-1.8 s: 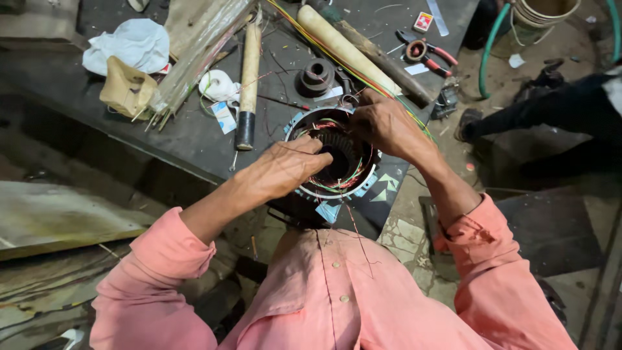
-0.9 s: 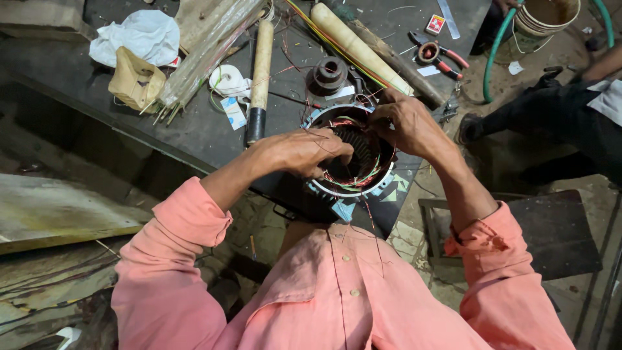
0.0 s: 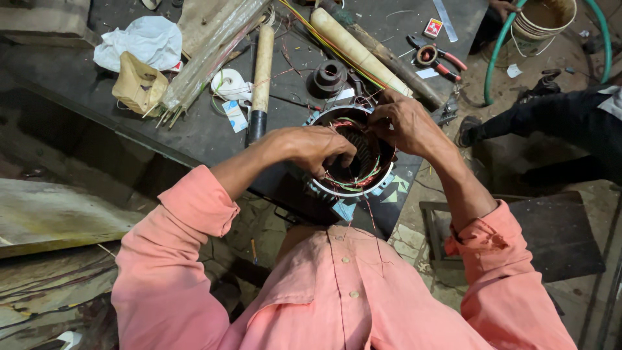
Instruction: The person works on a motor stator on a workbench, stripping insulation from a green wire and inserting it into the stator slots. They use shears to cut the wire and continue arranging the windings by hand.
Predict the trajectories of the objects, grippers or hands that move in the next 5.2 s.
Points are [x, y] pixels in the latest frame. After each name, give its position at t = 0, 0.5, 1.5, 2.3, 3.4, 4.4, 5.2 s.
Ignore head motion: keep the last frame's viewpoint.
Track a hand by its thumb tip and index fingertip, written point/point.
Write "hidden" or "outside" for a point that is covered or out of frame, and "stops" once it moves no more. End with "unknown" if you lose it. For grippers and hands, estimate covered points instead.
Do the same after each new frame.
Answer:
long green wire: [362, 181] [359, 181] [360, 194] hidden [364, 128] [409, 151] [388, 159]
large metal shears: [361, 89] [361, 89] [361, 89] [361, 89] [374, 94] [443, 179] [445, 212]
left hand: [321, 179]/[343, 163] [317, 176]/[339, 162] [323, 201]/[351, 170] [395, 241]/[395, 231] [280, 149]/[272, 150] [353, 170]/[343, 165] [375, 161]/[371, 159]
right hand: [373, 132]/[371, 123] [376, 132]/[372, 121] [408, 138]/[409, 130] [407, 241]/[417, 237] [380, 126]/[370, 105] [439, 187]/[447, 163] [407, 216]/[429, 202]

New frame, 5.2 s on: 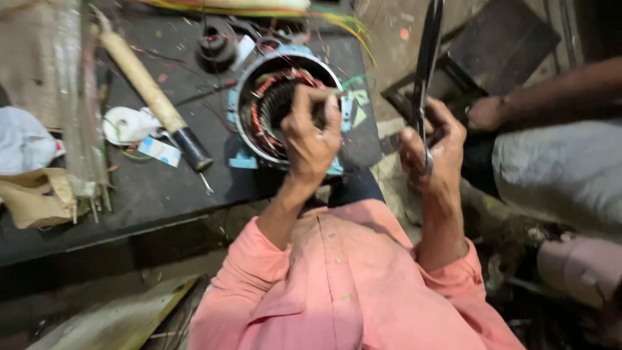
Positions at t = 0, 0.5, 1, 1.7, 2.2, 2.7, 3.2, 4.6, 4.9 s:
long green wire: [344, 85] [339, 81] hidden hidden [367, 16] [364, 20] [361, 23] hidden hidden
large metal shears: [424, 92] [385, 94] outside outside [377, 45] [348, 45] [447, 33] [508, 11] [516, 10]
left hand: [333, 97]/[327, 98] [328, 97]/[320, 101] [345, 63]/[336, 66] [364, 44]/[355, 49] [344, 58]/[335, 52] [323, 54]/[316, 48] [364, 54]/[360, 57] [387, 20]/[381, 28] [392, 19]/[384, 27]
right hand: [403, 129]/[411, 98] [372, 138]/[380, 100] [381, 65]/[376, 27] [392, 54]/[356, 17] [383, 88]/[354, 51] [362, 67]/[336, 39] [448, 67]/[391, 56] [474, 66]/[390, 58] [482, 59]/[397, 60]

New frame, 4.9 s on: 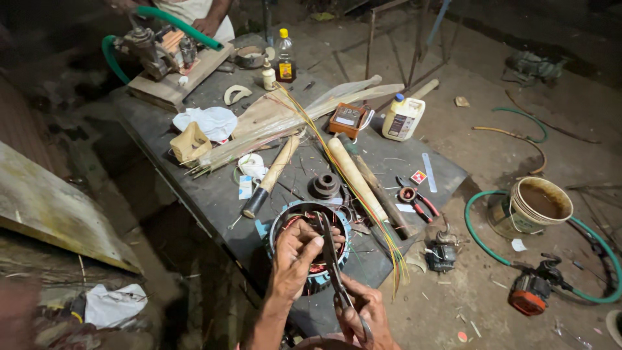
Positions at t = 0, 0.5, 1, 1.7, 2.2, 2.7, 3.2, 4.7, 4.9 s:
long green wire: hidden hidden [342, 235] hidden hidden hidden [301, 222] [328, 252] [327, 252]
large metal shears: [335, 274] [338, 275] [381, 234] [381, 107] [324, 73] [381, 101] [361, 286] [355, 284] [355, 285]
left hand: [320, 239]/[318, 240] [310, 229]/[309, 230] [324, 230]/[323, 228] [294, 261]/[290, 255] [281, 269]/[275, 264] [287, 249]/[280, 243] [252, 237]/[250, 230] [340, 250]/[337, 250] [337, 251]/[335, 250]
right hand: [348, 312]/[333, 275] [354, 320]/[339, 283] [365, 261]/[389, 231] [373, 130]/[389, 110] [313, 91]/[325, 66] [365, 126]/[375, 104] [376, 330]/[350, 290] [350, 324]/[352, 285] [347, 325]/[352, 284]

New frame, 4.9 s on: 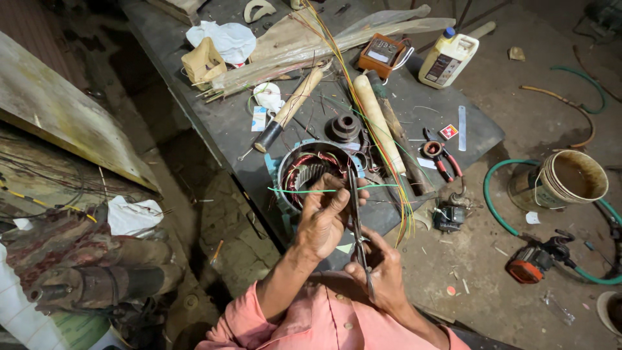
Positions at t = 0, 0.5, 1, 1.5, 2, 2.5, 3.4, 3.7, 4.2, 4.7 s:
long green wire: [332, 191] [330, 191] [332, 189] [332, 191] [303, 187] [290, 200] [257, 220] [236, 179] hidden hidden
large metal shears: [358, 228] [356, 225] [356, 230] [355, 232] [386, 246] [363, 222] [360, 210] stops
short green insulation piece: hidden hidden hidden hidden hidden hidden [347, 229] [342, 226] [333, 221] [322, 214]
left hand: [344, 191]/[342, 190] [349, 193]/[343, 192] [346, 188]/[341, 190] [346, 191]/[340, 192] [334, 184]/[329, 183] [316, 193]/[312, 193] [297, 214]/[307, 208] [256, 198]/[270, 219] [315, 265]/[307, 263] [279, 231]/[280, 219]
right hand: [343, 266]/[355, 228] [345, 265]/[354, 226] [351, 268]/[353, 229] [355, 268]/[354, 229] [370, 267]/[389, 237] [353, 223]/[362, 199] [357, 234]/[357, 225] [374, 223]/[383, 207] [328, 238]/[325, 239] [318, 235]/[311, 229]

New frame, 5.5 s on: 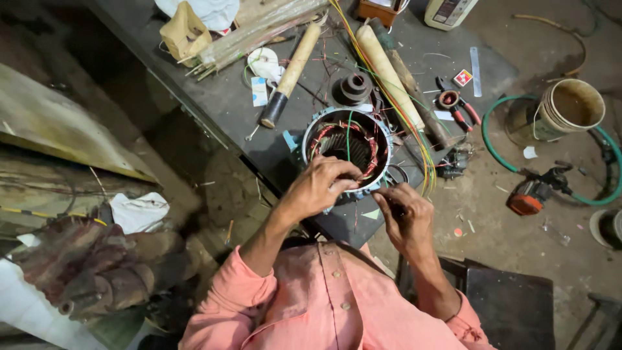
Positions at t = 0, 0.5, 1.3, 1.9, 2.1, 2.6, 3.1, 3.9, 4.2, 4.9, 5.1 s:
long green wire: [348, 141] [351, 133] [338, 136] [338, 130] [343, 128] [344, 131] [345, 135] [335, 127] [318, 138] [292, 137] [306, 145]
short green insulation piece: [391, 178] hidden hidden hidden hidden hidden hidden hidden hidden [486, 229] [500, 226]
left hand: [357, 185]/[357, 179] [354, 173]/[354, 170] [342, 175]/[344, 171] [341, 161]/[341, 163] [337, 164]/[338, 168] [339, 170]/[341, 173] [340, 174]/[341, 175] [337, 173]/[334, 169] [314, 180]/[310, 175] [296, 188]/[294, 180] [304, 193]/[304, 185]
right hand: [376, 195]/[378, 192] [359, 205]/[371, 192] [352, 191]/[356, 189] [341, 201]/[346, 177] [354, 199]/[353, 177] [364, 193]/[360, 181] [369, 204]/[373, 193] [354, 177]/[359, 169] [418, 220]/[424, 213] [447, 233]/[461, 233] [462, 227]/[469, 228]

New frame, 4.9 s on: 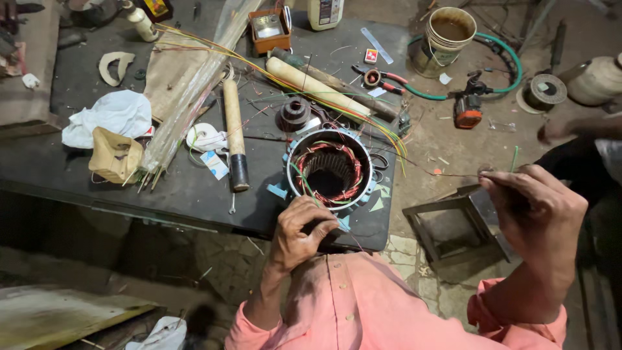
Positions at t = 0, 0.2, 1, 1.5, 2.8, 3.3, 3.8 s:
long green wire: [304, 183] [319, 182] [300, 196] [300, 187] [326, 169] [314, 161] [315, 160]
short green insulation piece: [514, 158] [520, 150] [418, 171] [363, 182] [364, 176] [354, 169] [345, 163]
left hand: [336, 223]/[329, 217] [345, 223]/[341, 216] [328, 209]/[329, 199] [332, 207]/[334, 199] [346, 203]/[348, 202] [335, 188]/[338, 186] [334, 186]/[334, 181]
right hand: [486, 180]/[497, 174] [492, 168]/[498, 166] [502, 224]/[541, 213] [364, 207]/[358, 196] [370, 203]/[367, 198] [388, 165]/[383, 165] [338, 188]/[344, 181]

